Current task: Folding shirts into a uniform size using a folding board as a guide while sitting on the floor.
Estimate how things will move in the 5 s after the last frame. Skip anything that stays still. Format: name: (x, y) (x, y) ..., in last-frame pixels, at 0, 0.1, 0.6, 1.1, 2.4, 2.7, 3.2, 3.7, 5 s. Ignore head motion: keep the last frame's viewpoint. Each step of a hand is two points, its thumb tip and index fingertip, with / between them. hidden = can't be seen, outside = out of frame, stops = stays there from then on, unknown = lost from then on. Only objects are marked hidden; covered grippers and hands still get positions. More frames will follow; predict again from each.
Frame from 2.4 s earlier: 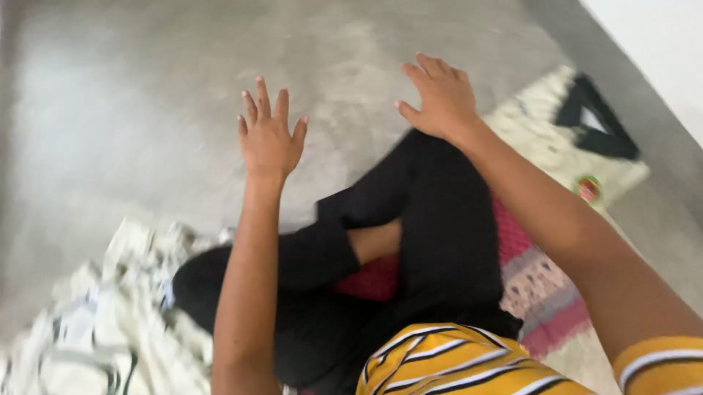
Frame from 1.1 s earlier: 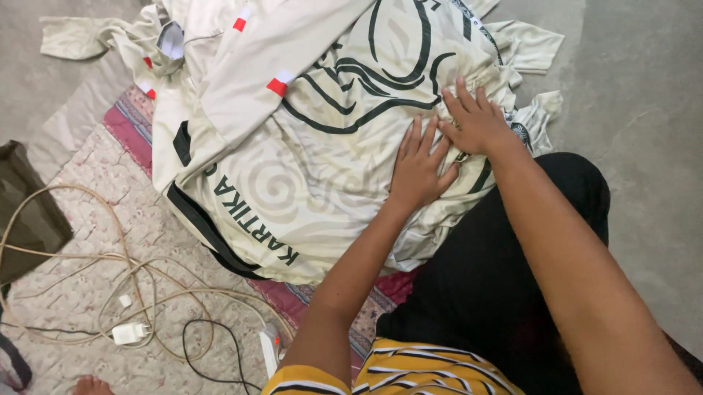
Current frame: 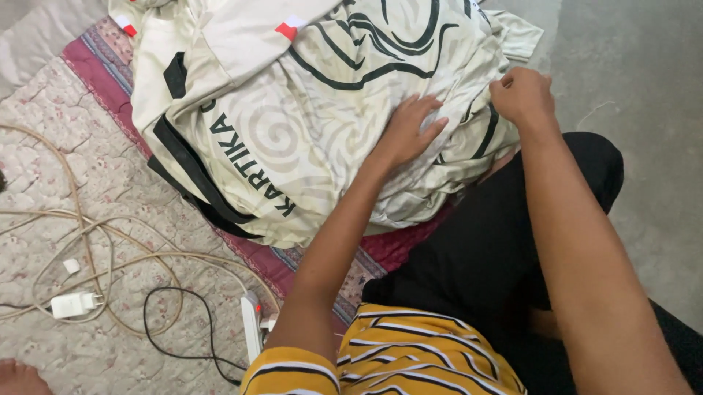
cream long-sleeved shirt with dark collar and line drawing: (341, 93) (339, 93) (334, 100) (354, 106) (376, 116) (362, 114) (383, 114) (366, 109) (382, 23)
left hand: (443, 125)/(438, 107) (435, 141)/(431, 123) (394, 242)/(393, 239) (381, 226)/(377, 210) (357, 143)/(359, 129) (389, 206)/(387, 195) (265, 101)/(268, 104) (341, 172)/(291, 133) (314, 168)/(319, 142)
right hand: (496, 86)/(503, 93) (492, 86)/(499, 94) (467, 82)/(485, 109) (452, 100)/(473, 112) (474, 96)/(472, 94) (476, 96)/(474, 89) (488, 92)/(487, 82) (472, 66)/(496, 54) (515, 39)/(502, 30)

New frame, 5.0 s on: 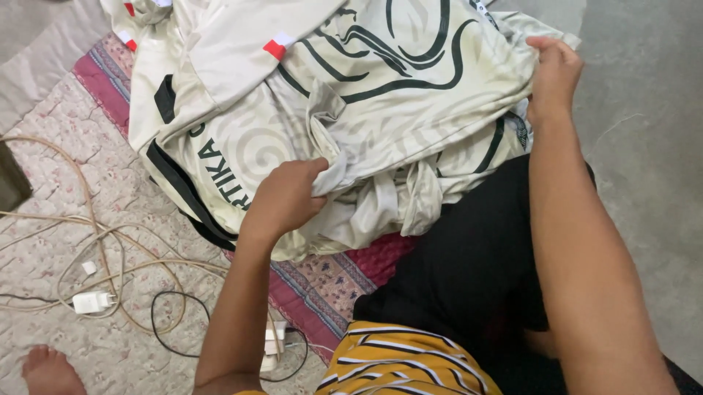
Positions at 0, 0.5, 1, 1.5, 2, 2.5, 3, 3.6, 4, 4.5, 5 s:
cream long-sleeved shirt with dark collar and line drawing: (346, 101) (343, 104) (351, 111) (357, 99) (362, 88) (351, 77) (347, 77) (613, 89) outside outside outside
left hand: (315, 203)/(321, 174) (333, 221)/(341, 175) (335, 222)/(307, 207) (343, 239)/(297, 212) (339, 221)/(336, 205) (340, 207)/(331, 173) (343, 199)/(340, 183) (577, 151)/(596, 141) (685, 221)/(694, 221) (592, 286)/(591, 243) (627, 256)/(605, 222)
right hand: (545, 53)/(529, 43) (522, 63)/(515, 44) (540, 81)/(529, 66) (555, 81)/(544, 64) (578, 61)/(575, 41) (569, 38)/(563, 6) (568, 50)/(556, 42) outside outside outside outside

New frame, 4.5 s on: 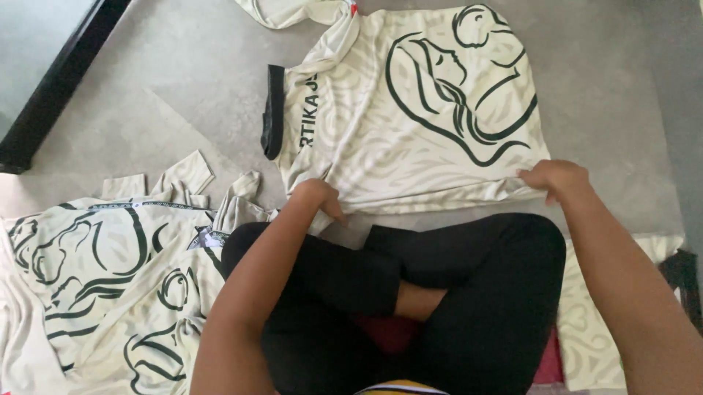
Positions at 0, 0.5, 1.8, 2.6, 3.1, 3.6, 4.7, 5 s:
cream long-sleeved shirt with dark collar and line drawing: (406, 110) (397, 133) (368, 115) (369, 123) (359, 117) (355, 117) (367, 110) (357, 106)
left hand: (343, 226)/(329, 203) (333, 193)/(316, 190) (260, 143)/(263, 139) (263, 145)/(272, 141) (259, 134)/(255, 138) (257, 152)/(239, 148) (248, 148)/(251, 147) (257, 156)/(249, 145)
right hand: (520, 173)/(543, 189) (478, 148)/(492, 153) (270, 106)/(266, 106) (268, 97)/(274, 101) (235, 99)/(225, 93) (268, 86)/(240, 83) (261, 73)/(272, 72) unknown

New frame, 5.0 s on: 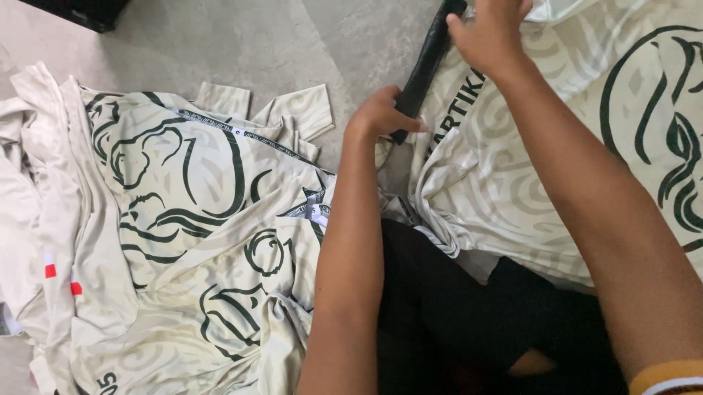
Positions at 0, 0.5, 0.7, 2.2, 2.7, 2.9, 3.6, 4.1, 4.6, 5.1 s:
cream long-sleeved shirt with dark collar and line drawing: (599, 126) (611, 134) (607, 132) (602, 124) (610, 153) (610, 153) (575, 164) (568, 167) (567, 162) (580, 160)
left hand: (418, 132)/(406, 110) (393, 133)/(397, 120) (391, 140)/(403, 118) (399, 115)/(395, 106) (410, 95)/(382, 84) (445, 92)/(442, 73) (485, 89)/(489, 77) (461, 11)/outside (454, 25)/outside (475, 42)/(478, 17)

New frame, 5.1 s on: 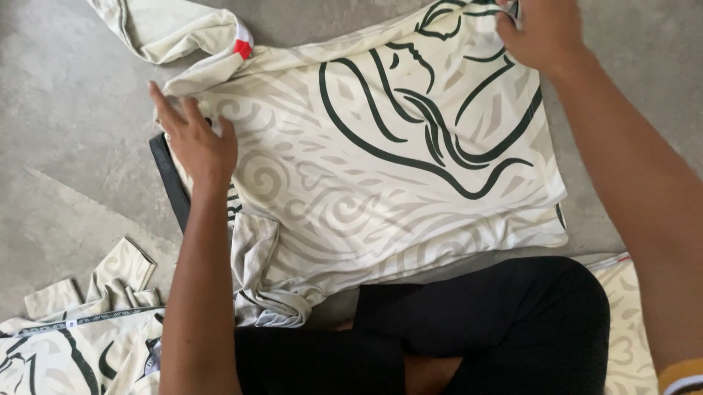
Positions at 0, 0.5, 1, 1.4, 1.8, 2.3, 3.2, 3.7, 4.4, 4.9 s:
cream long-sleeved shirt with dark collar and line drawing: (368, 148) (366, 146) (370, 150) (359, 159) (353, 159) (359, 160) (367, 148) (365, 133) (364, 146) (364, 146)
left hand: (219, 121)/(199, 108) (255, 133)/(241, 122) (267, 161)/(234, 138) (257, 179)/(224, 160) (260, 168)/(232, 154) (251, 165)/(232, 156) (256, 144)/(227, 119) (268, 134)/(236, 108) (320, 252)/(297, 229) (313, 269)/(303, 258)
right hand: (506, 20)/(514, 1) (403, 62)/(394, 29) (456, 118)/(473, 76) (444, 141)/(456, 109) (492, 48)/(501, 64) (498, 54)/(491, 44) (439, 115)/(449, 75) (445, 93)/(460, 55) (450, 223)/(462, 209) (478, 229)/(481, 217)

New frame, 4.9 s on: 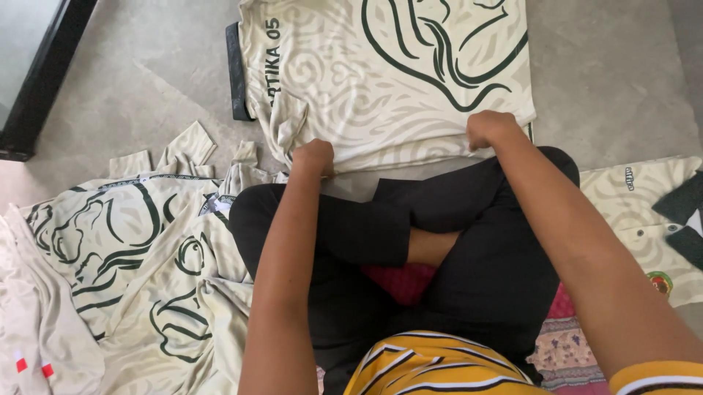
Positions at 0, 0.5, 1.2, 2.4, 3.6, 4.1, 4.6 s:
cream long-sleeved shirt with dark collar and line drawing: (384, 60) (383, 58) (377, 60) (386, 41) (395, 52) (391, 59) (391, 63)
left hand: (331, 166)/(324, 160) (339, 97)/(321, 78) (326, 53)/(305, 31) (314, 47)/(302, 17) (304, 157)/(294, 146) (315, 159)/(300, 150) (297, 167)/(294, 150)
right hand: (471, 148)/(474, 141) (437, 82)/(453, 56) (418, 44)/(435, 11) (438, 19)/outside (521, 127)/(536, 127) (518, 130)/(536, 131) (521, 120)/(528, 118)

